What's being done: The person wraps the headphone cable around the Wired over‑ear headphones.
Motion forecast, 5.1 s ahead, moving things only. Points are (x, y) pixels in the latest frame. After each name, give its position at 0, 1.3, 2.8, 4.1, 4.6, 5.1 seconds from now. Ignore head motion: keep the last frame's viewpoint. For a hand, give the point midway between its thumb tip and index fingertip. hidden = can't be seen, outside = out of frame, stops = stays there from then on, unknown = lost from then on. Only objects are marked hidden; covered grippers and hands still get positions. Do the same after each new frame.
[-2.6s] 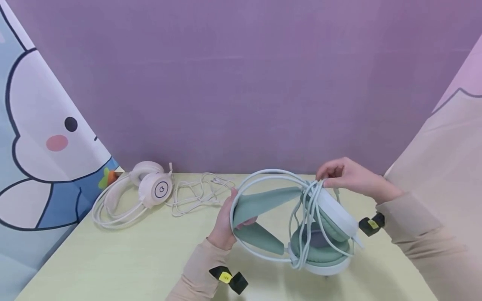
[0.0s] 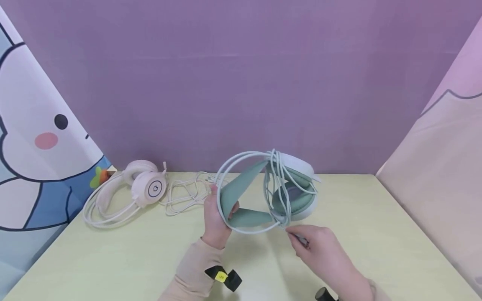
green wired over-ear headphones: (269, 192) (283, 201) (285, 204) (304, 202) (309, 203) (317, 204)
left hand: (219, 189) (242, 202) (245, 213) (289, 234) (295, 233) (302, 232)
right hand: (285, 236) (285, 210) (285, 217) unknown

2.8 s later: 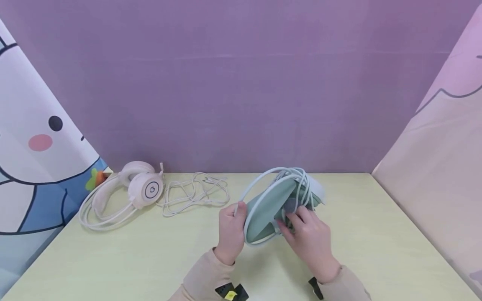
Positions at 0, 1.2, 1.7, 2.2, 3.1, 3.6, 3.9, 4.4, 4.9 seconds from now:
green wired over-ear headphones: (282, 203) (300, 201) (306, 202) (314, 203) (323, 198) (328, 191) stops
left hand: (242, 213) (286, 233) (292, 233) (300, 231) (297, 210) (301, 196) (299, 196) (289, 214) (265, 221)

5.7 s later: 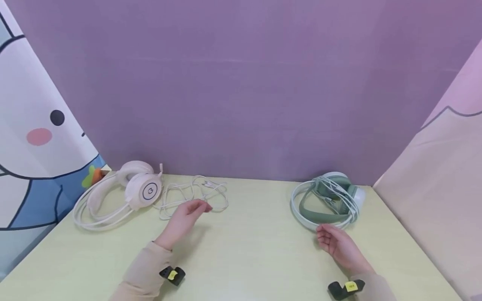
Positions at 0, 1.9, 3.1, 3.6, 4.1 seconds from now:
white wired over-ear headphones: (120, 195) (120, 195) hidden hidden (157, 174)

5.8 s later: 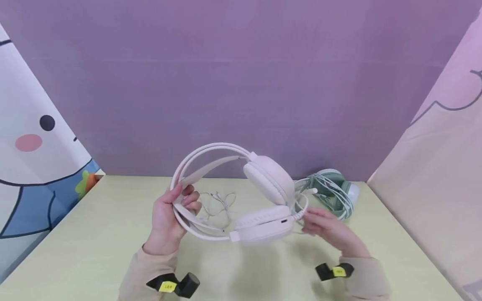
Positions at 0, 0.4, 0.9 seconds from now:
white wired over-ear headphones: (236, 195) (241, 203) (255, 237)
left hand: (183, 177) (190, 179) (212, 191)
right hand: (306, 213) (346, 200) (307, 221)

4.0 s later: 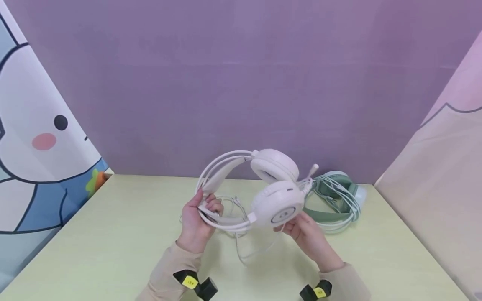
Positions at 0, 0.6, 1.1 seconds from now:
white wired over-ear headphones: (252, 190) (240, 183) hidden

